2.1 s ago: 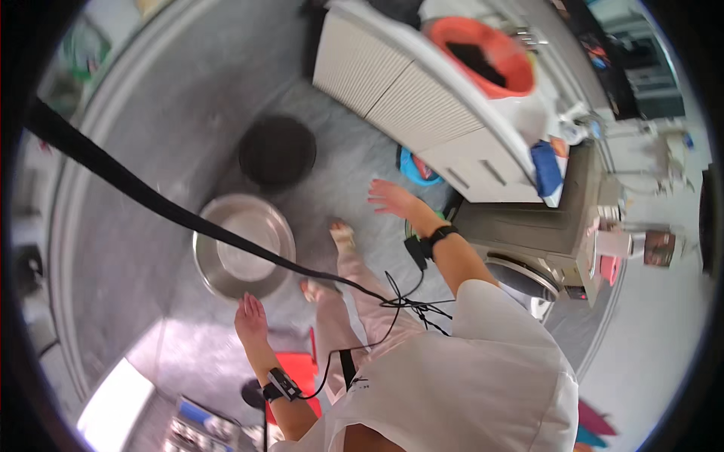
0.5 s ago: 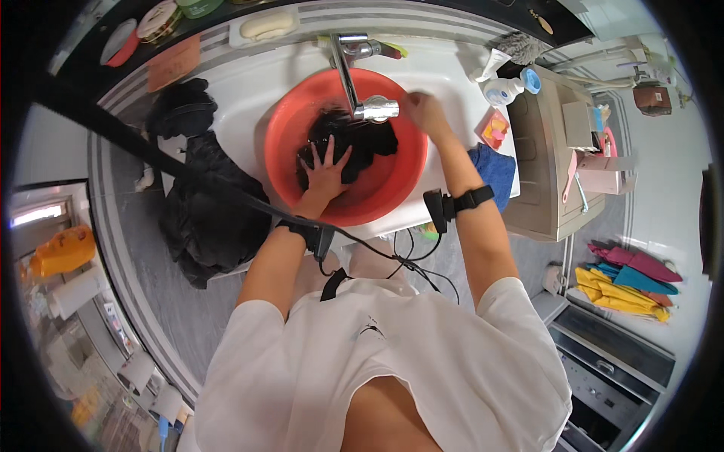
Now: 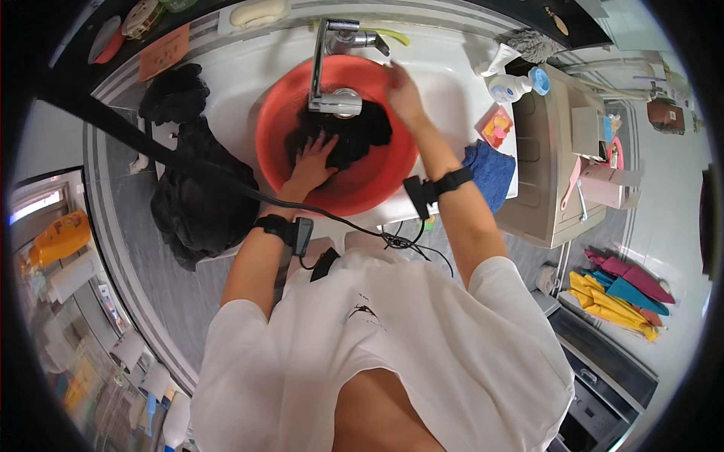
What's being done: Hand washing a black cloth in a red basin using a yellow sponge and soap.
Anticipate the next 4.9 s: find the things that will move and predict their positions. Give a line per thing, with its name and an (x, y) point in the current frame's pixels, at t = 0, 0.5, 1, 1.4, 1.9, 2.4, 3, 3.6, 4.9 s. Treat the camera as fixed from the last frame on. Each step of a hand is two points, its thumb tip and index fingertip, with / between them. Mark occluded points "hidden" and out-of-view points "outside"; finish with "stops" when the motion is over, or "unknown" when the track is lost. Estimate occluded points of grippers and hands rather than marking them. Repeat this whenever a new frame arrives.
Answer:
small black cloth: (343, 133) (319, 140) (312, 146) (311, 165) (316, 141) (317, 132) (291, 152) (312, 140) (296, 152)
left hand: (334, 174)/(337, 137) (325, 177)/(317, 143) (274, 143)/(303, 142) (286, 139)/(310, 136) (310, 169)/(299, 140) (317, 162)/(311, 137) (270, 136)/(296, 129) (286, 134)/(286, 135) (284, 147)/(304, 142)
right hand: (387, 83)/(389, 60) (330, 143)/(327, 122) (285, 183)/(290, 166) (288, 137)/(302, 135) (325, 143)/(327, 116) (329, 142)/(327, 127) (265, 185)/(282, 174) (330, 126)/(347, 121) (272, 182)/(286, 165)

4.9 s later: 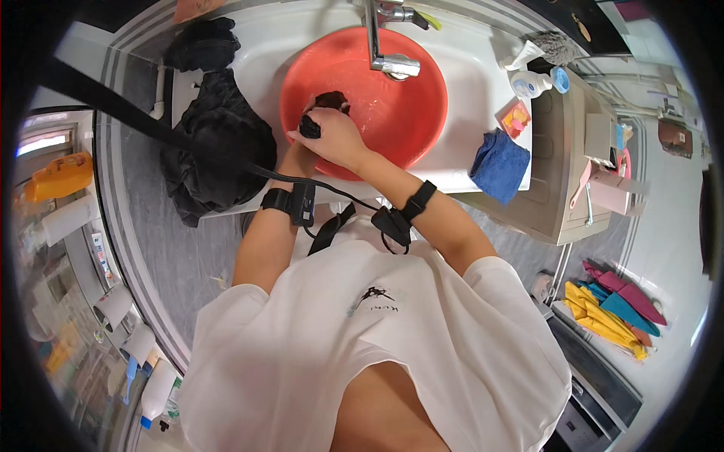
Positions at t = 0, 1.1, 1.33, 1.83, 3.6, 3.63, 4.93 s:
small black cloth: (321, 113) (360, 107) (377, 93) (374, 117) (341, 119) (343, 119) (340, 127)
left hand: (308, 109)/(328, 107) (308, 106)/(300, 73) (285, 77)/(283, 31) (258, 84)/(255, 62) (318, 103)/(330, 103) (323, 102)/(330, 104) (302, 115)/(324, 107)
right hand: (295, 136)/(310, 123) (454, 62)/(432, 78) (532, 29)/(483, 30) (492, 54)/(476, 70) (355, 103)/(362, 102) (361, 103)/(367, 102) (509, 119)/(513, 111)

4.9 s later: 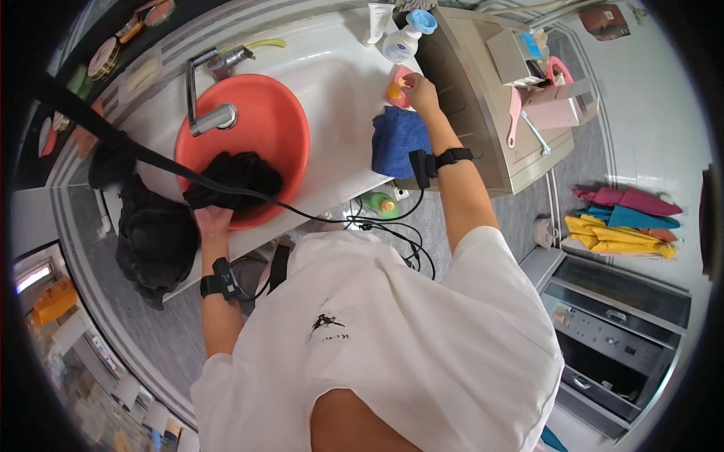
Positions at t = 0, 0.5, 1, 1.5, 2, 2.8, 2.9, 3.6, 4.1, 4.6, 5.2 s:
left hand: (196, 186)/(214, 170) (201, 204)/(216, 186) (210, 212)/(219, 195) (202, 209)/(215, 192) (205, 207)/(217, 192) (202, 211)/(215, 195) stops
right hand: (399, 90)/(400, 79) (394, 95)/(395, 82) (399, 94)/(396, 88) (412, 83)/(416, 73) (403, 87)/(404, 83) (405, 89)/(411, 84) (404, 87)/(410, 83) (415, 82)/(414, 79) (412, 86)/(417, 78) (426, 75)/(420, 74) (415, 87)/(417, 83)

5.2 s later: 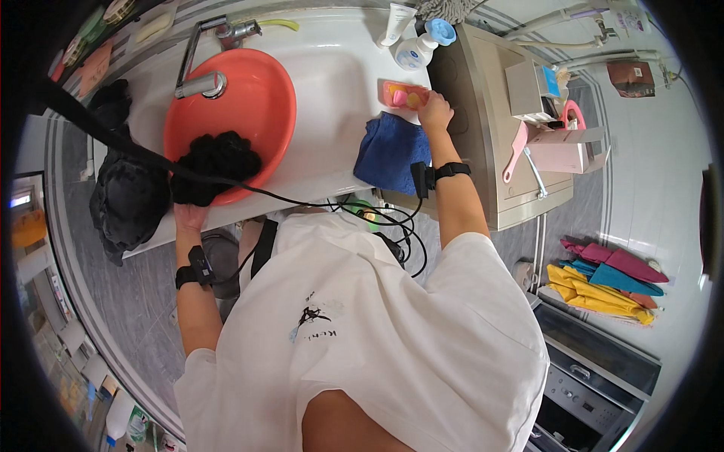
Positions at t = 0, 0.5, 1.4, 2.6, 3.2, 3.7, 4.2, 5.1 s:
small black cloth: (215, 167) (214, 166) (214, 167) (247, 135) (228, 131) (233, 140) (232, 147) (233, 147)
left hand: (178, 179)/(190, 162) (179, 182)/(189, 167) (187, 175)/(201, 162) (156, 319)/(159, 311) (182, 326)/(183, 318) (101, 318)/(107, 310) (63, 293)/(67, 281) (122, 271)/(127, 269)
right hand: (423, 100)/(426, 97) (416, 103)/(432, 101) (416, 106)/(422, 94) (252, 141)/(236, 114) (225, 122)/(217, 111) (232, 133)/(233, 117) (232, 147)/(240, 123) (241, 151)/(244, 128)

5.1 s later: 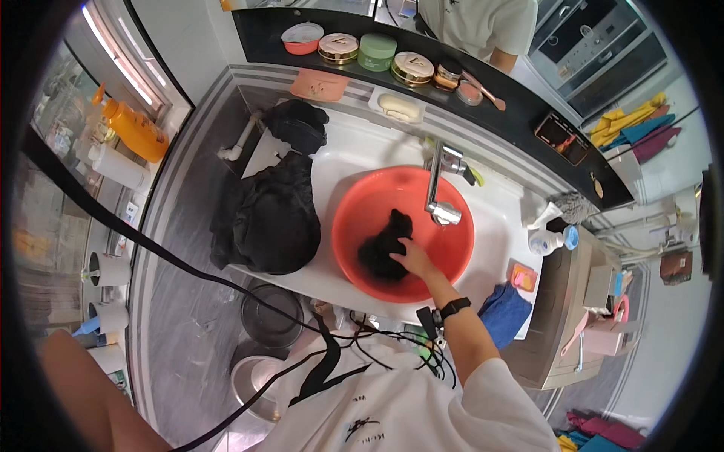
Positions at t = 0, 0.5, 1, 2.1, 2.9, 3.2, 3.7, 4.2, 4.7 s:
small black cloth: (385, 247) (385, 249) (387, 243) (375, 249) (376, 225) (364, 247) hidden hidden hidden
left hand: (228, 276)/(227, 274) (31, 202)/(74, 150) (153, 99)/(194, 81) (363, 227)/(371, 230) outside outside outside outside outside
right hand: (392, 256)/(400, 237) (395, 258)/(399, 240) (395, 266)/(394, 237) (391, 231)/(399, 233) (377, 227)/(384, 204) (324, 259)/(318, 248) (224, 372)/(226, 366) outside outside

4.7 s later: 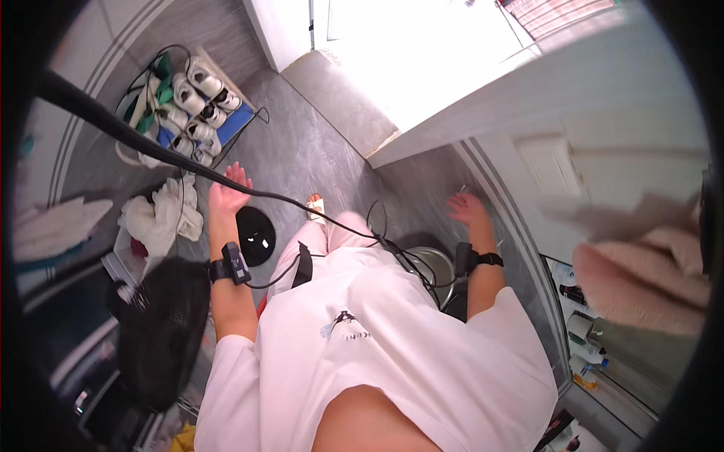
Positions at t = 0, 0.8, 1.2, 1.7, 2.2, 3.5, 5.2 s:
white-framed glass door: hidden outside outside (650, 173) stops
yellow soap bar: hidden hidden hidden hidden (613, 267) (603, 290) (617, 290)
pink soap wrapper: hidden hidden hidden hidden hidden (595, 300) (593, 285)
left hand: (226, 174)/(228, 167) outside outside (530, 53)/(530, 60) (572, 118)/(569, 123) (593, 294)/(597, 305) (598, 296)/(592, 294)
right hand: (460, 195)/(455, 194) (416, 229)/(413, 232) (381, 210)/(376, 212) (350, 149)/(346, 149) (421, 98)/(420, 94) (590, 290)/(590, 306) (606, 298)/(601, 304)

